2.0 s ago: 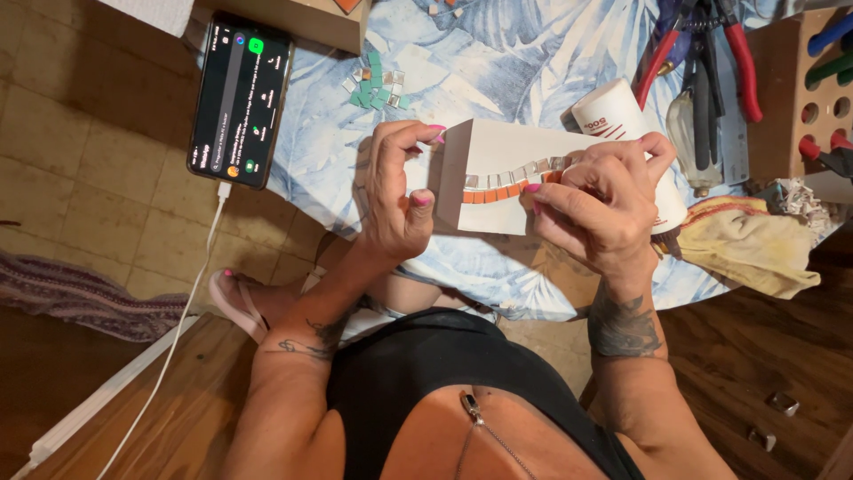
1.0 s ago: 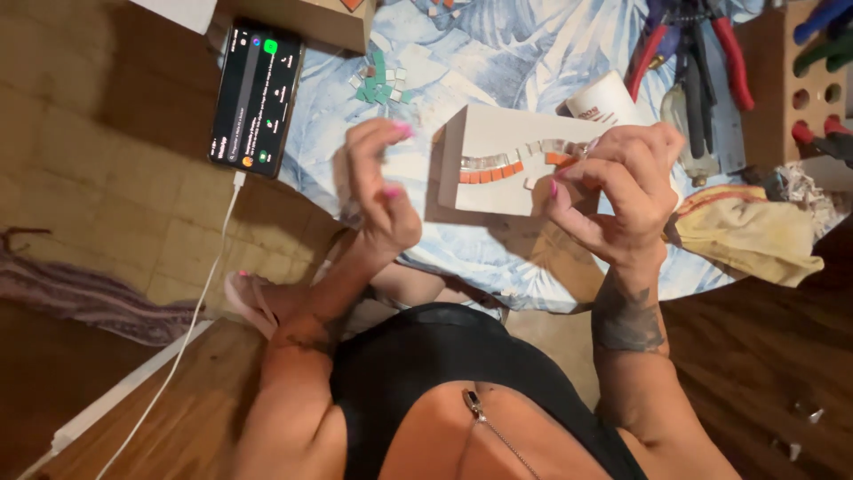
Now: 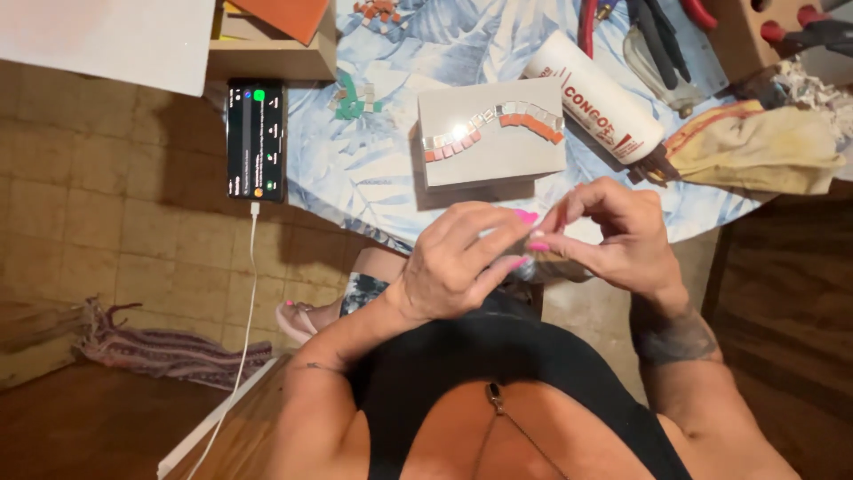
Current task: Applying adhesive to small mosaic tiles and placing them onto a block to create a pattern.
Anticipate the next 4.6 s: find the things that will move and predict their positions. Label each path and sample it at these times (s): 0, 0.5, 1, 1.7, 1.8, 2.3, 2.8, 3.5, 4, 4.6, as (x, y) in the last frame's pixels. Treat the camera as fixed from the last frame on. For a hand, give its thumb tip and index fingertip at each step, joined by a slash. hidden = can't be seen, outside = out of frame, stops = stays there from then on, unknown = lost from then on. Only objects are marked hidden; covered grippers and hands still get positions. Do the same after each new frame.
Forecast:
white glue bottle with red lettering: (597, 103) (597, 103) (597, 103) (779, 125) (782, 171) (747, 198) (745, 198) (707, 112) (631, 96) (631, 96)
small orange mosaic tile: (536, 232) (541, 272) (518, 265) (514, 232) (519, 231) (527, 230) (529, 231) (536, 257) (516, 231) (499, 206)
left hand: (525, 253)/(531, 223) (539, 275)/(545, 262) (525, 276)/(512, 258) (524, 234)/(511, 220) (528, 234)/(514, 219) (526, 231)/(523, 219) (532, 234)/(519, 221) (530, 263)/(531, 251) (498, 228)/(502, 244) (487, 217)/(497, 208)
right hand: (537, 241)/(566, 225) (543, 272)/(561, 238) (616, 136)/(653, 106) (771, 160)/(798, 77) (802, 220)/(817, 119) (725, 250)/(730, 154) (708, 247)/(726, 161) (633, 163)/(675, 114) (557, 217)/(557, 209) (507, 211)/(509, 195)

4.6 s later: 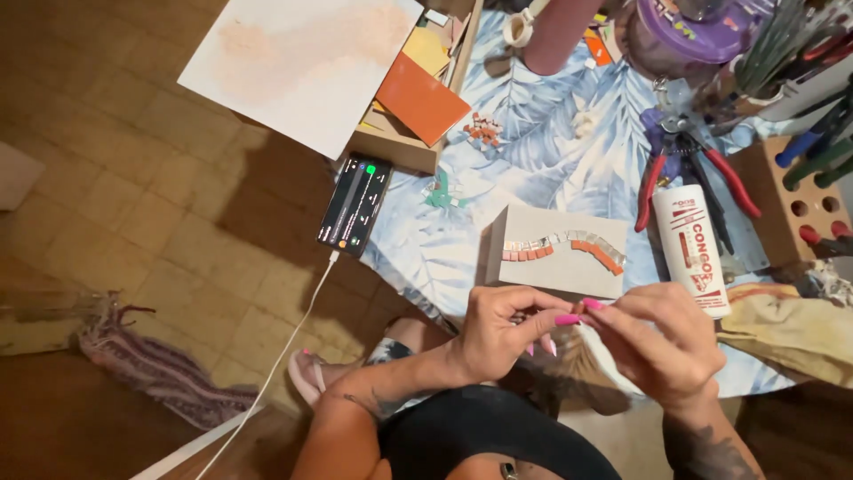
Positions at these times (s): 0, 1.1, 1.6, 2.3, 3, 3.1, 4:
white block with mosaic rows: (560, 253) (547, 257) (546, 256) (543, 255) (545, 254) (546, 255) (553, 253)
small orange mosaic tile: (578, 309) (574, 254) (554, 258) stops
left hand: (566, 316)/(572, 311) (525, 295)/(482, 204) (525, 295)/(485, 207) (522, 290)/(485, 205) (527, 289)/(491, 205) (527, 291)/(492, 205) (518, 289)/(481, 197)
right hand: (587, 316)/(592, 302) (576, 253)/(582, 246) (553, 254)/(556, 244) (557, 251)/(567, 243) (559, 253)/(564, 246) (560, 250)/(563, 246) (614, 244)/(625, 232)

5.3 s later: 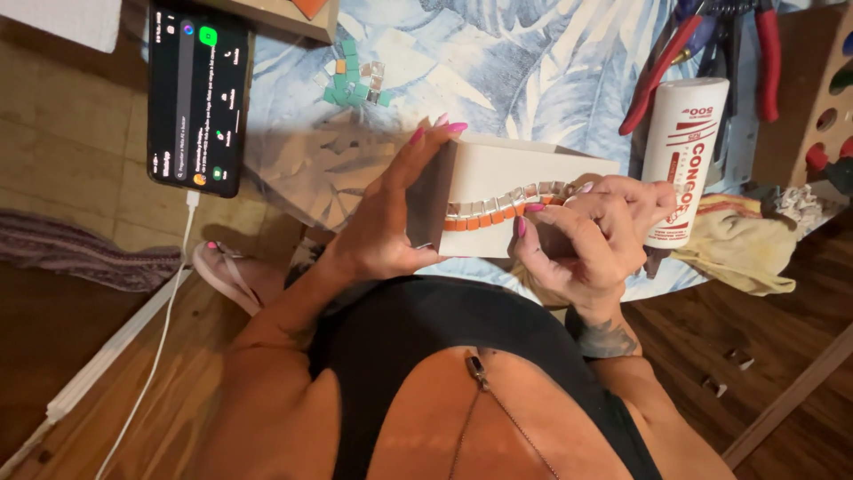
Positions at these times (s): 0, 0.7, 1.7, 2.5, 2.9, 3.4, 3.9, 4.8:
left hand: (460, 246)/(449, 129) (469, 247)/(445, 132) (447, 245)/(441, 136) (451, 243)/(429, 133) (457, 240)/(427, 130) (461, 243)/(427, 128) (454, 240)/(427, 128) (455, 244)/(435, 133)
right hand: (526, 211)/(537, 212) (519, 213)/(534, 212) (539, 231)/(544, 228) (527, 228)/(530, 223) (527, 226)/(530, 221) (526, 228)/(531, 219) (541, 219)/(542, 218) (566, 219)/(585, 202)

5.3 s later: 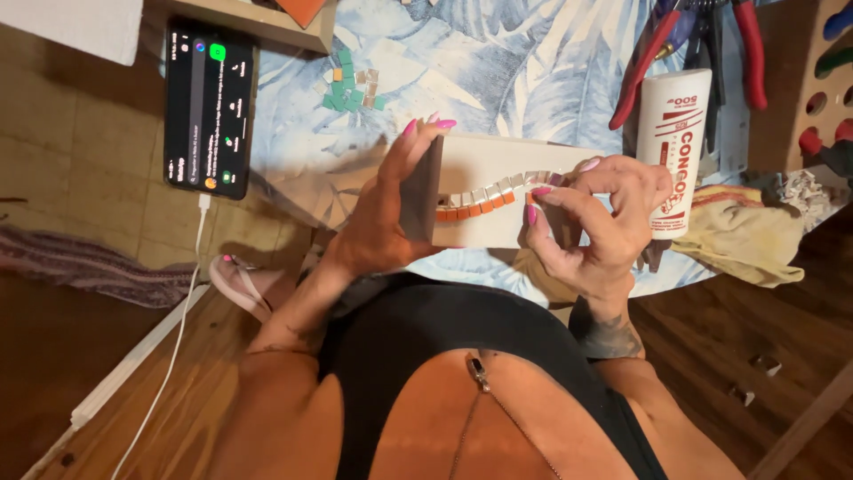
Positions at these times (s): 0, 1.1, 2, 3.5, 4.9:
white block with mosaic rows: (507, 192) (519, 239) stops
white glue bottle with red lettering: (672, 153) (672, 153) (658, 139) outside (632, 181)
small orange mosaic tile: (530, 199) (534, 332) (519, 359) (603, 351) (554, 348)
left hand: (465, 252)/(412, 127) (513, 389)/(509, 346) (518, 391)/(523, 375) (618, 388)/(585, 369) (557, 384)/(550, 373)
right hand: (541, 201)/(543, 194) (537, 345)/(559, 355) (630, 200)/(678, 194) (801, 342)/outside (651, 265)/(710, 235)

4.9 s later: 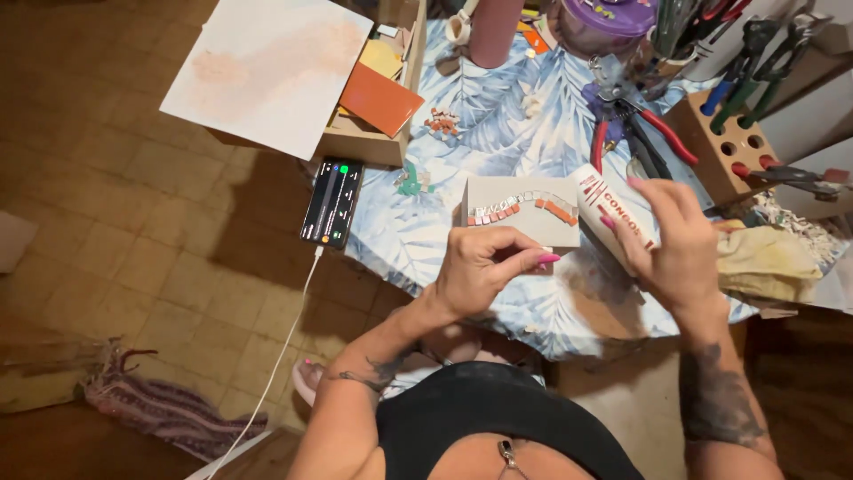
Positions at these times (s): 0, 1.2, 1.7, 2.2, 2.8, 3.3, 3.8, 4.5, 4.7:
white block with mosaic rows: (521, 212) (521, 212) (521, 212) (521, 212) (503, 201) (499, 196) stops
white glue bottle with red lettering: (616, 217) (601, 207) stops
small orange mosaic tile: (548, 251) (559, 246) (560, 246) (557, 205) (525, 211) stops
left hand: (549, 256)/(545, 258) (559, 239)/(560, 242) (548, 254)/(554, 241) (450, 248)/(426, 180) (501, 268)/(447, 173) (500, 265)/(448, 168) stops
right hand: (614, 217)/(633, 178) (565, 237)/(564, 248) (566, 249)/(566, 237) (555, 201)/(561, 192) (521, 207)/(524, 194) (517, 202)/(519, 191) (525, 199)/(524, 200) stops

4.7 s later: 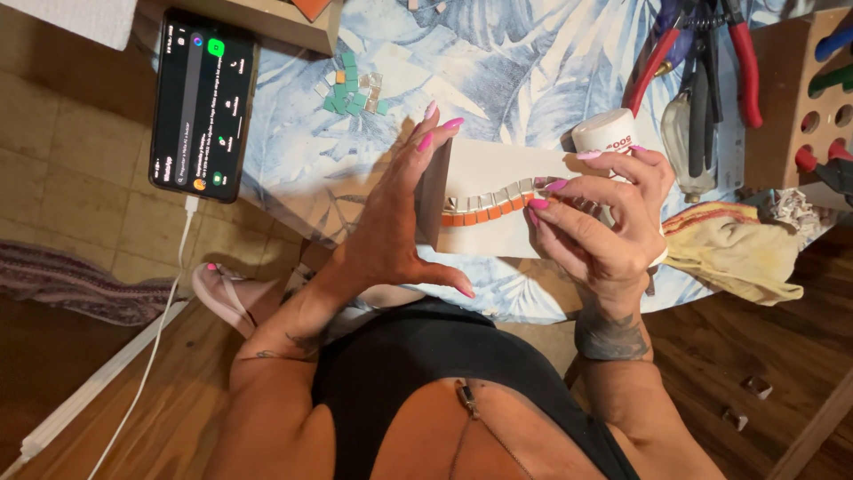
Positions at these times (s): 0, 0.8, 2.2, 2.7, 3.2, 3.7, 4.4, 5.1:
white block with mosaic rows: (500, 199) (499, 198) (506, 202) (503, 217) (507, 225) (505, 224) stops
small orange mosaic tile: (528, 199) (527, 199) (527, 222) stops
left hand: (474, 297)/(436, 138) (472, 295)/(433, 136) (476, 269)/(428, 136) (475, 283)/(416, 161) (478, 281)/(429, 155) (479, 280)/(426, 159) stops
right hand: (535, 204)/(537, 205) (538, 206)/(538, 206) (549, 215)/(579, 188) (527, 218)/(539, 213) (535, 224)/(545, 221) (533, 222)/(542, 220) (539, 223)/(538, 231) (539, 223)/(537, 230)

